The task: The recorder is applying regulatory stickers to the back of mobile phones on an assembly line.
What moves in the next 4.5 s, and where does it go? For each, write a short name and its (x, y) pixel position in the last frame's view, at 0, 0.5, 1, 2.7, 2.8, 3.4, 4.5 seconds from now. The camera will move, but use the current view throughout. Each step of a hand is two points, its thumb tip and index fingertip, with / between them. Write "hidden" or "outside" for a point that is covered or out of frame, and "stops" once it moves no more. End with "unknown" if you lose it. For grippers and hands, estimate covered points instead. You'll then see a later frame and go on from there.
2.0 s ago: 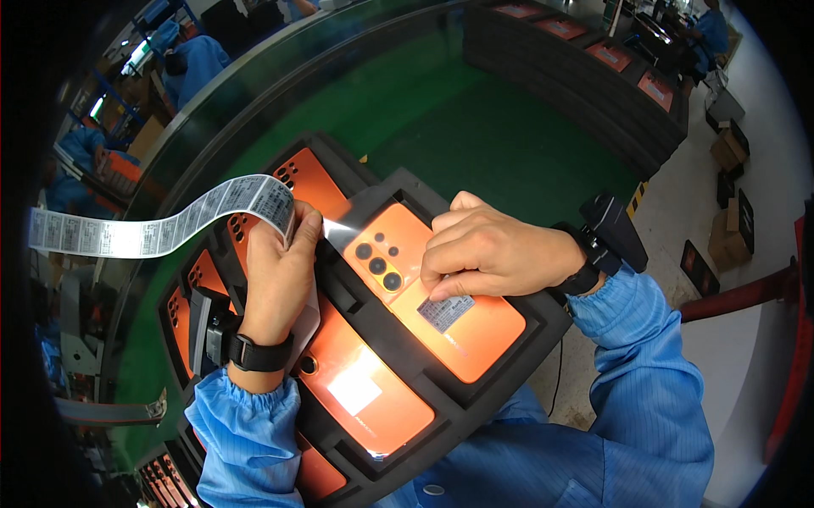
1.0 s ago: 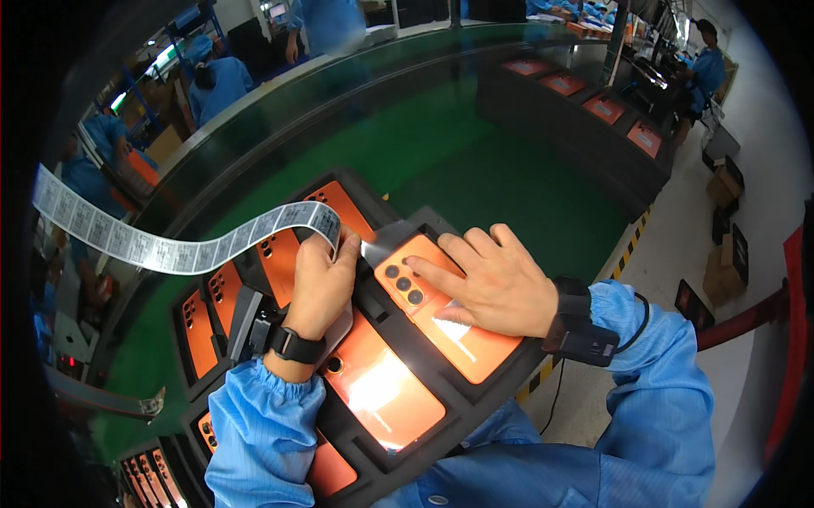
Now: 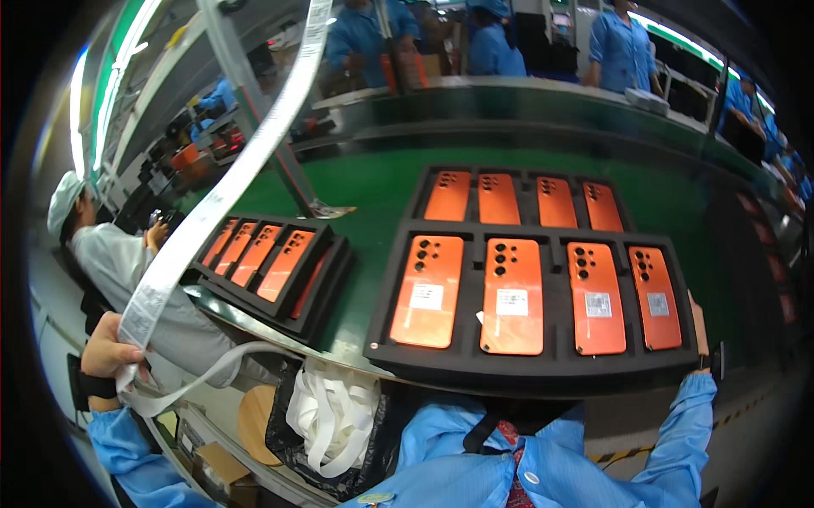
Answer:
long strip of regulatory labels: (203, 218) (316, 164) (374, 224) stops
stack of black foam trays with orange phones: (549, 305) (543, 300) (546, 306) (799, 232) (796, 229) (786, 240) (775, 202)
small regulatory sticker: (658, 304) (658, 304) (654, 304) hidden hidden (803, 290) hidden
left hand: (137, 358)/(143, 348) (309, 362)/(303, 356) (371, 326)/(394, 333) (723, 122)/(728, 141) (725, 125)/(727, 140) (718, 159)/(715, 165) (381, 307)/(348, 271)
right hand: (683, 292)/(669, 301) (676, 315)/(664, 316) (672, 314)/(660, 309) unknown

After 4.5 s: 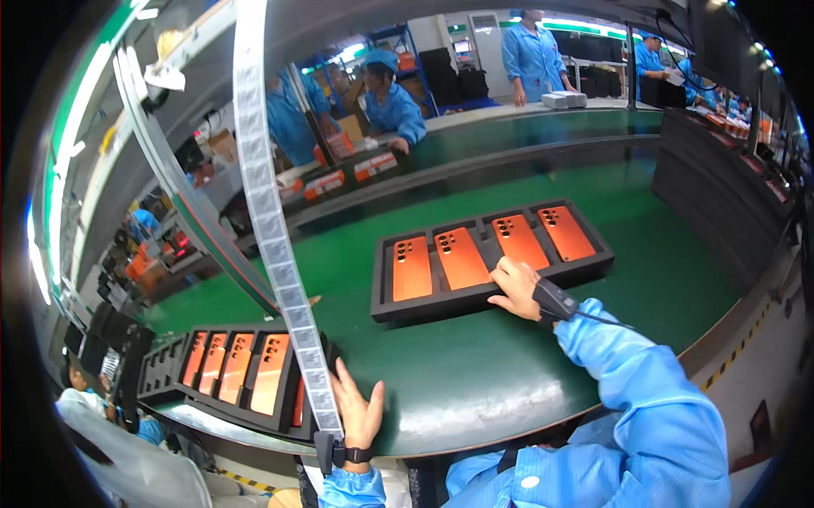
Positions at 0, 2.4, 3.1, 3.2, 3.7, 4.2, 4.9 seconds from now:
long strip of regulatory labels: (273, 241) (273, 241) (273, 241) (273, 241) (350, 359) (383, 341) (379, 347)
black foam tray with four orange phones: (490, 254) (517, 342) (527, 351) stops
left hand: (381, 385)/(336, 360) (422, 391)/(416, 349) (399, 404)/(388, 375) (390, 411)/(377, 384) (373, 420)/(361, 402) (397, 410)/(410, 415) (391, 413)/(412, 405)
right hand: (495, 304)/(500, 285) (623, 393)/(629, 391) (608, 382)/(612, 375) (609, 383)/(613, 376) (654, 427)/(645, 422) (486, 413)/(467, 392) (433, 418)/(410, 407)

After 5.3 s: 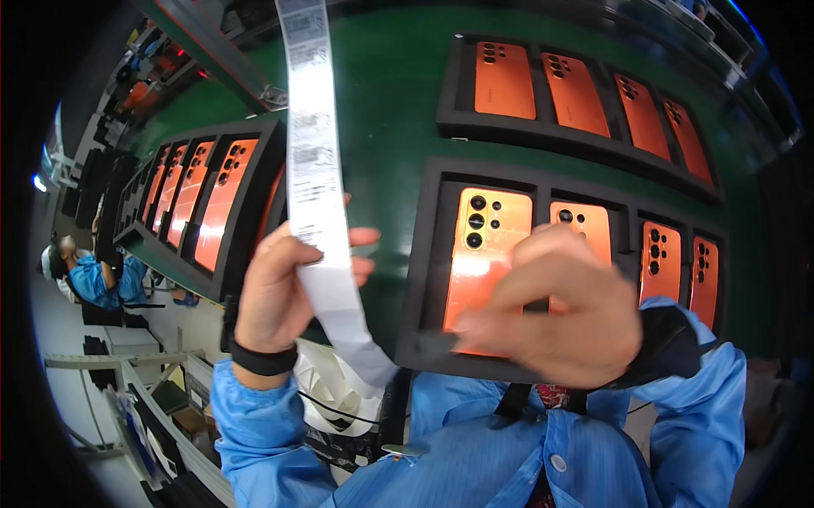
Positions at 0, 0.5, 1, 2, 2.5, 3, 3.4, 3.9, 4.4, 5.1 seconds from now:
long strip of regulatory labels: (315, 190) (411, 177) (314, 189) (490, 141) (508, 110) (469, 84) (471, 84) (467, 85) (464, 85) (431, 85)
small regulatory sticker: (439, 340) (567, 243) (577, 205) (582, 204) (501, 287) (486, 283) stops
left hand: (312, 246)/(346, 206) (415, 350)/(438, 333) (434, 354)/(446, 336) (477, 286)/(503, 259) (468, 153)/(470, 144) (481, 144)/(472, 148) (477, 145)/(471, 148) (476, 147)/(470, 149) (476, 148)/(471, 149) (464, 150)/(456, 158)
right hand: (481, 341)/(464, 323) (583, 245)/(584, 229) (587, 213)/(580, 205) (588, 210)/(581, 208) (520, 285)/(518, 278) (495, 280)/(506, 274) (495, 274)/(503, 272) (494, 278)/(505, 275) (496, 283)/(506, 279) (488, 250)/(491, 160)

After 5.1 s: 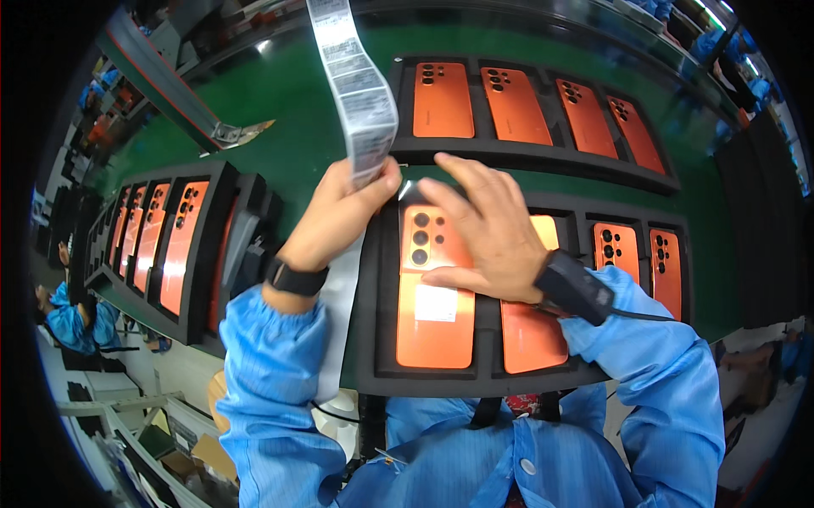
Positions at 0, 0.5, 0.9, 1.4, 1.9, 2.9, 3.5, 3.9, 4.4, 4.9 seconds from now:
long strip of regulatory labels: (365, 114) (370, 205) (373, 192) (372, 173) (443, 150) (387, 179) (328, 228) (318, 239) (515, 129) (482, 122)
small regulatory sticker: hidden (385, 368) (408, 363) (439, 375) (621, 246) (611, 228) (593, 232) (594, 234) (577, 300) (537, 308)
left hand: (399, 178)/(393, 186) (396, 388)/(424, 330) (401, 335)/(443, 316) (391, 263)/(437, 253) (507, 360)/(511, 342) (526, 347)/(520, 337) (484, 378)/(493, 360) (491, 373)/(494, 360) (538, 214)/(533, 213) (522, 172)/(512, 179)
right hand: (433, 274)/(424, 186) (427, 382)/(412, 327) (439, 364)/(428, 336) (469, 373)/(460, 361) (636, 252)/(644, 229) (623, 226)/(617, 222) (608, 227)/(601, 226) (608, 227)/(599, 228) (584, 286)/(580, 284) (541, 298)/(545, 293)

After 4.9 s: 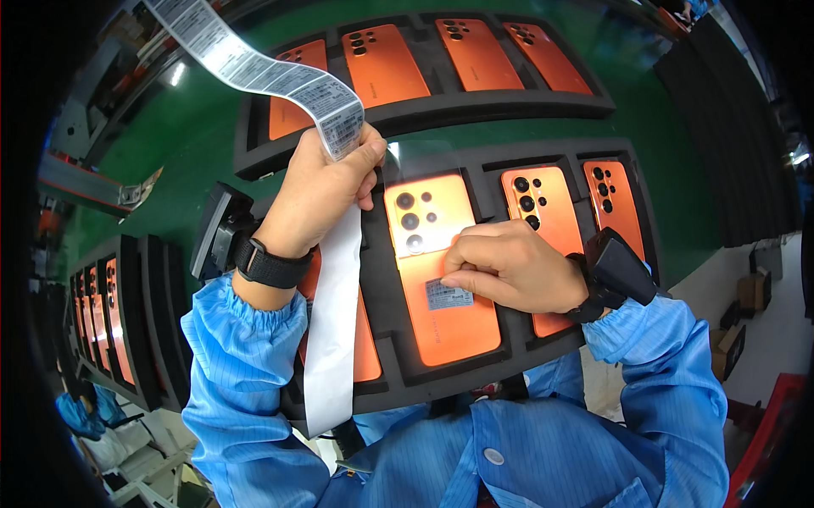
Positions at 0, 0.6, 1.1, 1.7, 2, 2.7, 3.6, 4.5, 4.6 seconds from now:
long strip of regulatory labels: (324, 102) (323, 101) (323, 101) (313, 94) (302, 178) (238, 157) (320, 137) (291, 282) (273, 310)
small regulatory sticker: hidden hidden hidden hidden hidden (384, 359) (584, 303) (610, 182) (599, 189)
left hand: (388, 141)/(381, 152) (384, 141)/(383, 157) (389, 144)/(382, 155) (379, 142)/(379, 154) (342, 267)/(392, 225) (397, 392)/(441, 330) (410, 197)/(434, 156) (529, 351)/(532, 333) (519, 355)/(525, 335)
right hand: (451, 281)/(457, 273) (449, 278)/(458, 273) (450, 282)/(456, 274) (416, 261)/(380, 164) (470, 194)/(465, 133) (408, 361)/(383, 330) (599, 297)/(608, 282) (629, 187)/(627, 174) (619, 190)/(614, 176)

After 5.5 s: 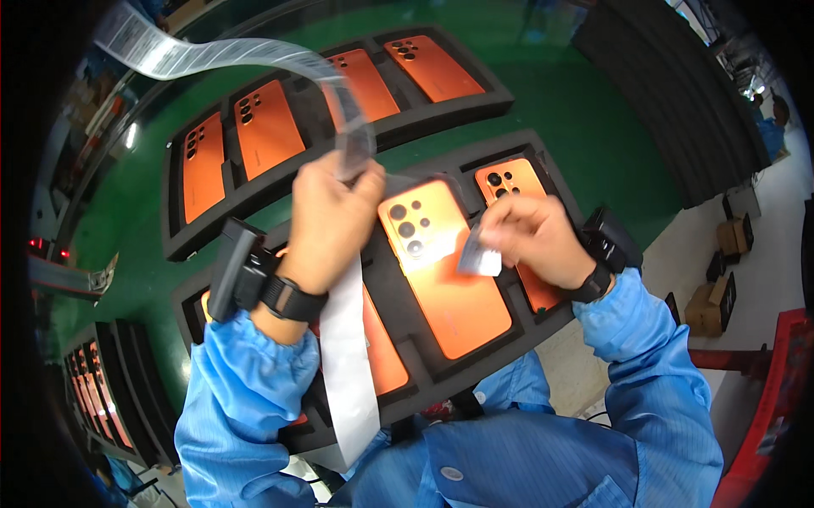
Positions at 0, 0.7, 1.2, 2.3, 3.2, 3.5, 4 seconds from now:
long strip of regulatory labels: (318, 74) (294, 102) (277, 125) (267, 119) (208, 125) (239, 64) (252, 64)
small regulatory sticker: (481, 257) (456, 290) (454, 292) (453, 288) hidden hidden hidden
right hand: (488, 235)/(482, 237) (456, 279)/(461, 272) (453, 281)/(459, 273) (426, 282)/(388, 210) (396, 353)/(363, 302) (397, 326)/(381, 304) (409, 305)/(391, 292)

